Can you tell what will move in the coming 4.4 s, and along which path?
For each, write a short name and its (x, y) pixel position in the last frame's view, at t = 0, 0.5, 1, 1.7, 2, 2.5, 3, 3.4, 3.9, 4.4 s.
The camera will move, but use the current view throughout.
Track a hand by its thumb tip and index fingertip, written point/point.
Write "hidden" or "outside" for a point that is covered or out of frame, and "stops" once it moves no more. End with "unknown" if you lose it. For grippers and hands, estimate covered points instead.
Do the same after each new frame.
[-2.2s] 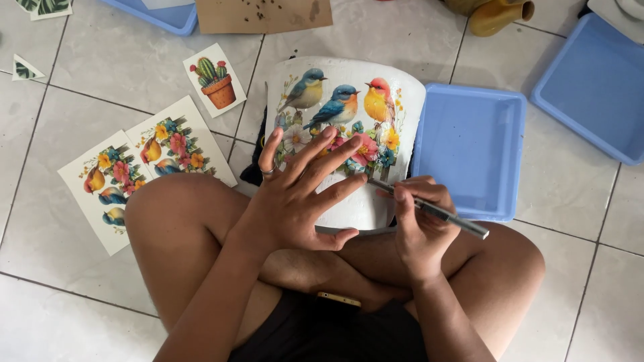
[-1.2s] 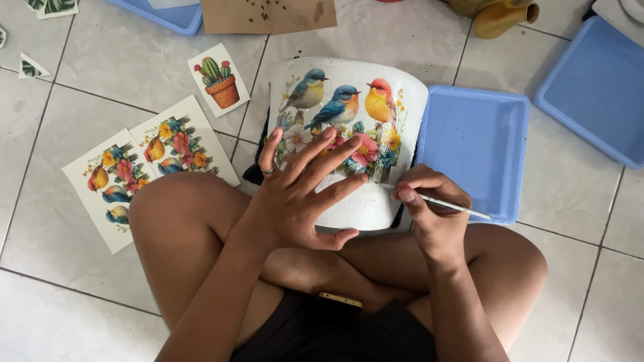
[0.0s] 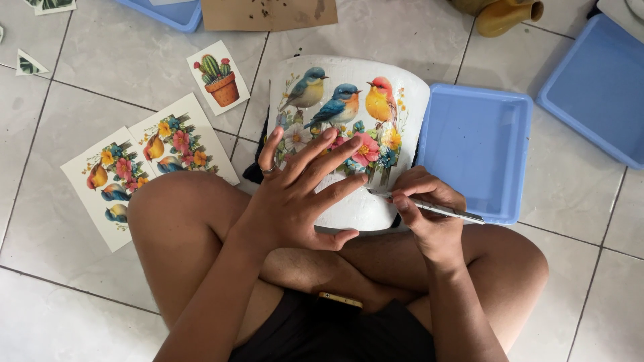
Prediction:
white pot with bird and flower decal: (348, 142) (347, 141) (344, 144) (355, 150) (356, 147) (359, 161) (371, 158) (362, 150) stops
silver and black utility knife: (427, 206) (448, 193) (471, 214) (469, 103) (470, 92) (505, 103) (465, 238) (438, 228) (431, 228) (429, 225)
left hand: (364, 229)/(361, 178) (363, 228)/(365, 194) (352, 229)/(343, 155) (365, 243)/(270, 182) (360, 230)/(277, 173) (354, 257)/(258, 190) (402, 226)/(403, 170) (388, 219)/(381, 159) (380, 217)/(373, 170) (381, 218)/(372, 169)
right hand: (397, 196)/(400, 198) (421, 184)/(422, 184) (463, 198)/(448, 185) (461, 84)/(440, 87) (467, 73)/(444, 80) (522, 89)/(500, 58) (454, 225)/(448, 211) (414, 207)/(418, 202) (410, 208)/(414, 202) (410, 205)/(413, 198)

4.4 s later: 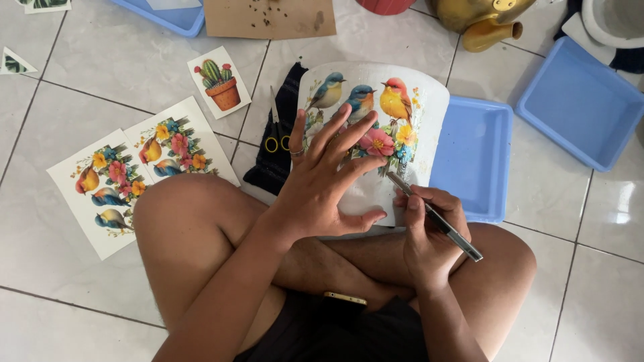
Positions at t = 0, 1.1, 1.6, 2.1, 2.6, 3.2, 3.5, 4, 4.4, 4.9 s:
silver and black utility knife: (434, 216) (410, 228) (408, 235) (414, 227) (407, 228) (393, 236) (402, 235) (400, 239) (402, 241) (441, 223)
left hand: (391, 210)/(383, 164) (390, 204)/(381, 170) (386, 206)/(382, 171) (386, 207)/(381, 170) (385, 204)/(380, 170) (384, 205)/(381, 171) (386, 202)/(381, 170) (385, 203)/(380, 169) (385, 203)/(380, 169) (387, 210)/(380, 183)
right hand: (416, 198)/(418, 192) (397, 206)/(402, 204) (397, 211)/(402, 208) (400, 206)/(406, 199) (396, 204)/(402, 202) (387, 213)/(396, 208) (394, 210)/(404, 207) (396, 215)/(401, 212) (397, 219)/(403, 212) (427, 203)/(433, 197)

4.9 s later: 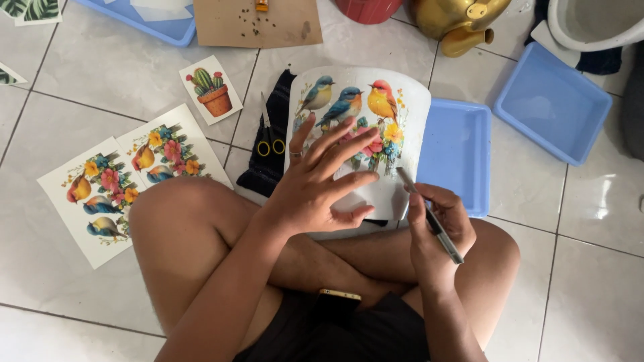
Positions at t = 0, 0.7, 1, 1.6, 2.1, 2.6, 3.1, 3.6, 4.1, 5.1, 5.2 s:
silver and black utility knife: (430, 215) (412, 209) (406, 215) (392, 221) (386, 224) (416, 213) (424, 196) (422, 195) (420, 197) (417, 204) (417, 204)
left hand: (378, 204)/(371, 179) (376, 203)/(372, 168) (377, 200)/(369, 170) (378, 194)/(372, 168) stops
right hand: (415, 197)/(421, 191) (399, 191)/(403, 186) (394, 192)/(401, 190) (383, 198)/(389, 198) (378, 200)/(387, 200) (404, 195)/(412, 188) (408, 181)/(410, 176) (404, 182)/(407, 177) (402, 183)/(407, 177) (406, 180)/(410, 179) (407, 180)/(410, 179)

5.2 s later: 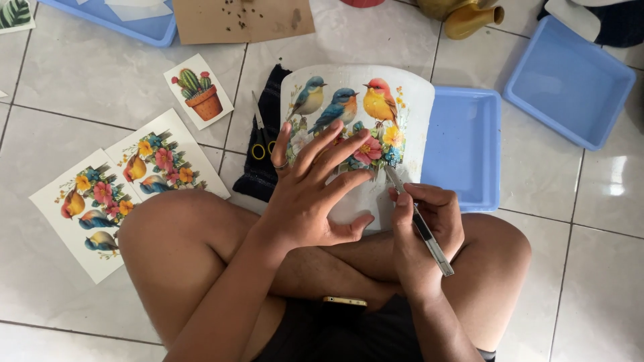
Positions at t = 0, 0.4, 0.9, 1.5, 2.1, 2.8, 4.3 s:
white pot with bird and flower decal: (355, 146) (354, 147) (353, 152) (338, 157) (337, 154) (352, 147) (353, 150)
silver and black utility knife: (419, 220) (406, 225) (394, 227) (379, 229) (426, 205) (423, 203) (408, 222)
left hand: (374, 210)/(367, 179) (372, 206)/(367, 180) (369, 207)/(382, 179) (359, 205)/(376, 181) (343, 204)/(353, 174) (351, 206)/(363, 173) (354, 206)/(368, 174)
right hand: (407, 194)/(411, 192) (397, 198)/(406, 194) (389, 200)/(406, 200) (375, 203)/(390, 203) (404, 188)/(412, 179) (396, 184)/(402, 177) (390, 199)/(395, 193)

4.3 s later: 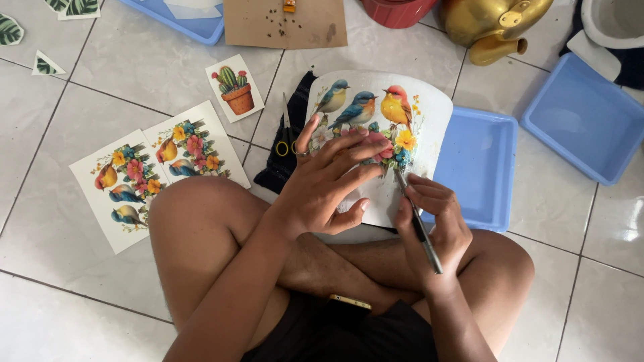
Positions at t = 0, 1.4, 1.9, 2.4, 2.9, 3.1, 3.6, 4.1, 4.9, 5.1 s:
silver and black utility knife: (418, 221) (408, 227) (400, 233) (396, 234) (397, 238) (399, 238) (400, 237) (468, 201) (452, 190) (453, 190)
left hand: (369, 200)/(385, 172) (367, 199)/(382, 171) (366, 200)/(380, 172) (365, 199)/(380, 171) (367, 200)/(381, 171) (366, 201)/(381, 172) (366, 201)/(381, 171) (369, 201)/(384, 172) (372, 207)/(383, 188) (374, 207)/(382, 188)
right hand: (403, 198)/(408, 193) (398, 202)/(406, 197) (390, 207)/(398, 204) (388, 209)/(396, 208) (388, 212)/(395, 208) (390, 213)/(396, 209) (388, 214)/(391, 211) (444, 190)/(447, 192) (429, 184)/(436, 188) (428, 184)/(437, 187)

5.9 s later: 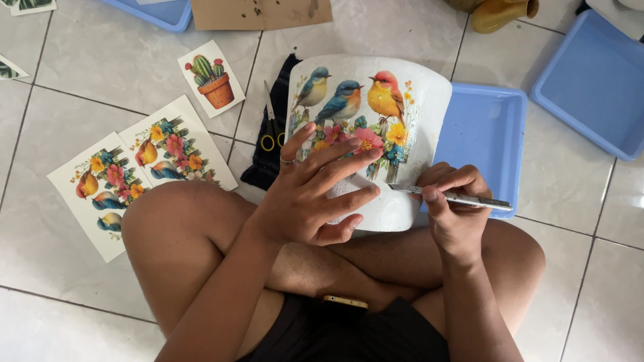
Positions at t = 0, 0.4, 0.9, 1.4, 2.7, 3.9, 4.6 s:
silver and black utility knife: (452, 197) (453, 198) (454, 188) (456, 182) (460, 215) (414, 250) (432, 244)
right hand: (427, 187)/(439, 193) (428, 188)/(441, 194) (429, 182)/(440, 186) (432, 177)/(441, 179) (427, 195)/(434, 203) (399, 212)/(408, 223) (414, 212)/(420, 215)

